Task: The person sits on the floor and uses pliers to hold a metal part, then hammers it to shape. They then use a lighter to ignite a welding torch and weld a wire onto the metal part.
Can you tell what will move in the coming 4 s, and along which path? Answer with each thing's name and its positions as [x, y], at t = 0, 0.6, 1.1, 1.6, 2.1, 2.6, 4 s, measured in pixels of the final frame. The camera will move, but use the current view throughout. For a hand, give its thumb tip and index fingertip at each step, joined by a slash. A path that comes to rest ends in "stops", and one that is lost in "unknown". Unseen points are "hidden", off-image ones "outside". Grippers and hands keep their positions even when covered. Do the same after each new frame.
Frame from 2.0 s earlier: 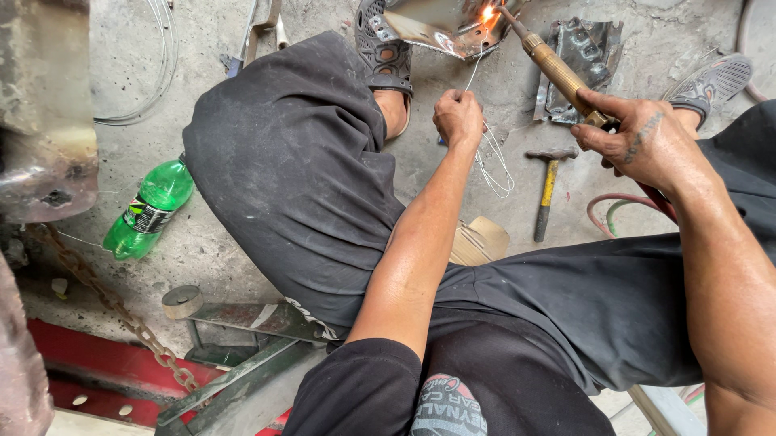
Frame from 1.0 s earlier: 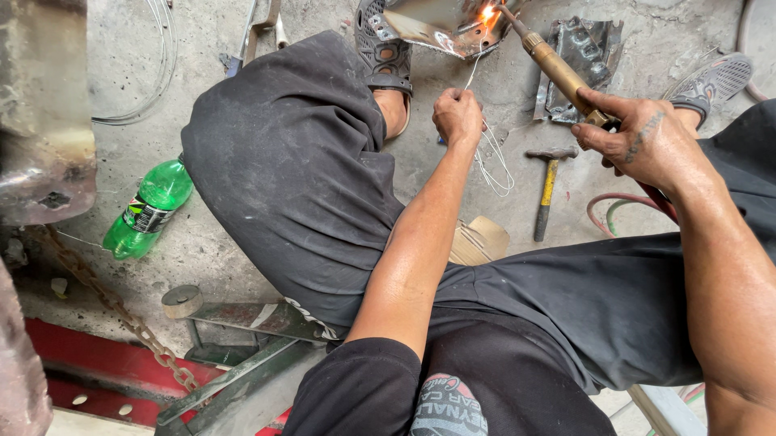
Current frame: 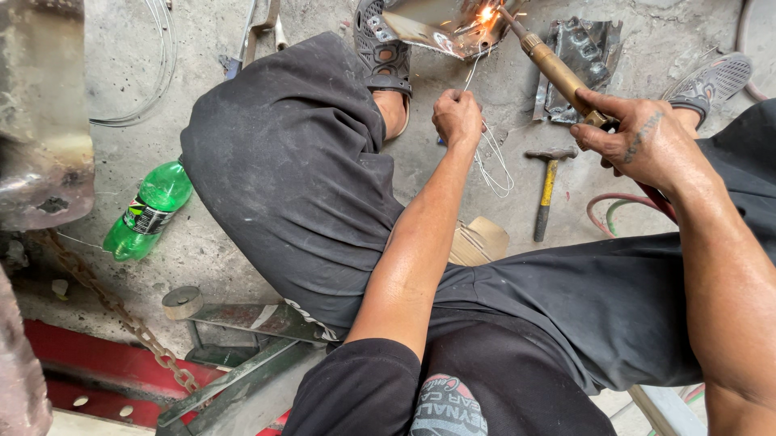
brass welding torch: [560, 75] [560, 75] [559, 77] [560, 78] [711, 54] [662, 61] [553, 71]
looped welding wire: [481, 130] [482, 127] [481, 128] [484, 133] [492, 122] [501, 129] [494, 115]
left hand: [465, 93]/[473, 99] [466, 93]/[473, 98] [465, 95]/[472, 99] [467, 98]/[474, 101] [482, 91]/[488, 93] [500, 94]/[490, 83] [476, 93]/[478, 90]
right hand: [572, 137]/[582, 99] [573, 137]/[582, 100] [571, 138]/[582, 102] [573, 138]/[582, 100] [687, 130]/[735, 71] [639, 150]/[670, 96] [562, 139]/[571, 101]

